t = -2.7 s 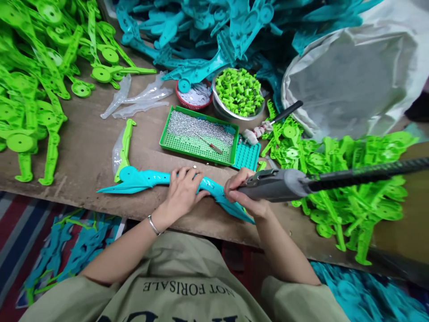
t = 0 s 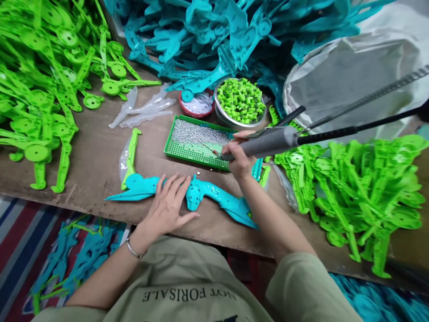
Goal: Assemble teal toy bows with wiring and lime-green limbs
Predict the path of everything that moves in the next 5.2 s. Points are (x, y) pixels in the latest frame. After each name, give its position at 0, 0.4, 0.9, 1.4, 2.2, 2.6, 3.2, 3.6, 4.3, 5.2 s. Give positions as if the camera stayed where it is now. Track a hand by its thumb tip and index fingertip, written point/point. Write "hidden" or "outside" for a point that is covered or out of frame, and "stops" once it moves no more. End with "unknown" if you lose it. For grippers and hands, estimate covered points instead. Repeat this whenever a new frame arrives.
grey electric screwdriver: (263, 144) (255, 141) (246, 172) (222, 170) (229, 130) (234, 127) (246, 208) (234, 173) (220, 129) (223, 134)
left hand: (197, 211)/(193, 177) (196, 211)/(192, 179) (197, 211)/(187, 178) (197, 211)/(184, 178) (196, 211)/(185, 178) (197, 212)/(188, 179) (197, 211)/(193, 184) (197, 212)/(192, 183) (196, 210)/(200, 193) (196, 211)/(201, 200)
right hand: (230, 142)/(236, 137) (224, 140)/(231, 137) (199, 178)/(202, 170) (185, 184)/(193, 173) (199, 133)/(206, 130) (199, 131)/(207, 130) (201, 206)/(207, 199) unknown

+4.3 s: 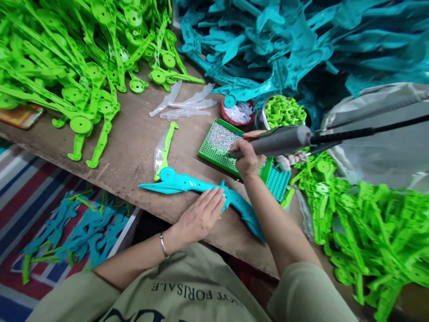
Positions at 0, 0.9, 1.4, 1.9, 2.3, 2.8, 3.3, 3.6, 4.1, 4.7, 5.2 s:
grey electric screwdriver: (275, 142) (287, 150) (297, 155) (273, 142) (282, 141) (240, 170) (232, 170) (216, 165) (279, 142) (284, 142) (216, 158)
left hand: (218, 214)/(228, 198) (219, 215)/(225, 205) (220, 215)/(226, 201) (220, 215)/(227, 200) (220, 215)/(226, 200) (219, 217)/(225, 207) (219, 216)/(226, 206) (218, 214)/(223, 207) (219, 215)/(227, 200) (221, 214)/(227, 200) (219, 216)/(226, 208)

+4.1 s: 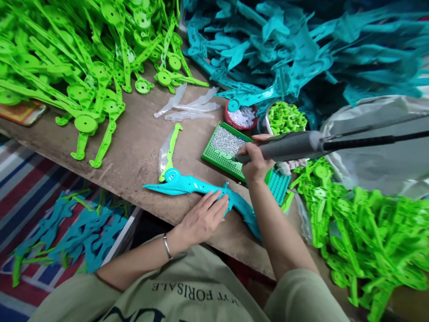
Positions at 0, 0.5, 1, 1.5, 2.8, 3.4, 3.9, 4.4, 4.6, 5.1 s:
grey electric screwdriver: (285, 148) (288, 148) (180, 173) hidden hidden (170, 199) (149, 162) (275, 166) (297, 168) (318, 179)
teal toy bow with lime-green limbs: (223, 197) (223, 197) (222, 192) (221, 193) (214, 204) (212, 202) (213, 194) (222, 199) (224, 199) (227, 200)
left hand: (222, 217)/(230, 203) (223, 217)/(230, 203) (221, 219)/(228, 211) (221, 219)/(229, 211) (178, 184)/(179, 183) (186, 196)/(182, 192) (197, 204)/(203, 199) (195, 200)/(207, 192) (197, 200)/(207, 191) (214, 198)/(229, 188)
right hand: (248, 142)/(254, 140) (250, 143)/(258, 140) (181, 164)/(189, 155) unknown

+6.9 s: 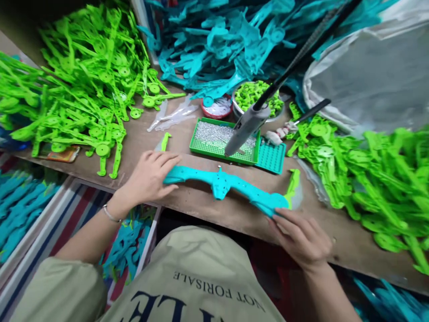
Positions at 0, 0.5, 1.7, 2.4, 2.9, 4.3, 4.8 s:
teal toy bow with lime-green limbs: (220, 182) (214, 183) (205, 186) (207, 184) (208, 185) (236, 183) (242, 187)
left hand: (176, 181)/(183, 161) (178, 174)/(181, 168) (256, 209)/(260, 197) (272, 212)/(266, 203) (295, 214)/(284, 215) (188, 180)/(195, 162) (175, 185)/(183, 178)
right hand: (270, 214)/(271, 218) (258, 205)/(266, 190) (276, 219)/(288, 207) (282, 220)/(291, 206) (293, 214)/(300, 215) unknown

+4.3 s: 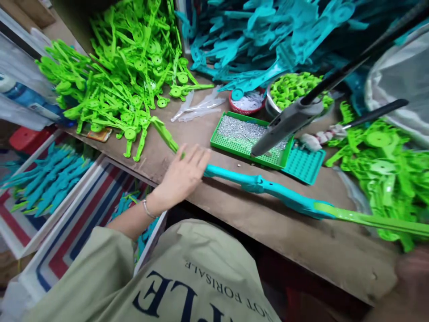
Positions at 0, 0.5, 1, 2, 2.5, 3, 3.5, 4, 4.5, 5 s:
teal toy bow with lime-green limbs: (255, 183) (261, 188) (261, 192) (254, 188) (251, 188) (254, 187) (254, 186) (257, 189) (237, 188) (235, 187)
left hand: (203, 171)/(213, 154) (190, 174)/(199, 169) (191, 175)/(188, 163) (176, 163)/(173, 160) (160, 155)/(163, 151) (175, 161)/(174, 155) (175, 159)/(175, 153) (192, 174)/(187, 156) (183, 169)/(173, 160) (172, 168)/(169, 161)

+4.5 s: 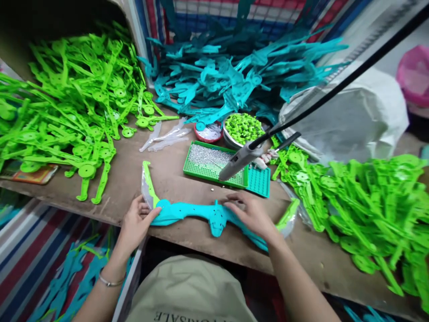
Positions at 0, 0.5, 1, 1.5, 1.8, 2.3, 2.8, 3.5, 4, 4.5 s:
left hand: (159, 206)/(146, 196) (147, 207)/(142, 199) (148, 205)/(145, 202) (147, 207)/(140, 199) (191, 226)/(194, 214) (223, 234)/(223, 202) (223, 235)/(225, 202) (278, 246)/(270, 246) (277, 247)/(267, 247) (237, 247)/(236, 249)
right hand: (227, 201)/(226, 197) (214, 139)/(207, 139) (210, 132)/(207, 134) unknown

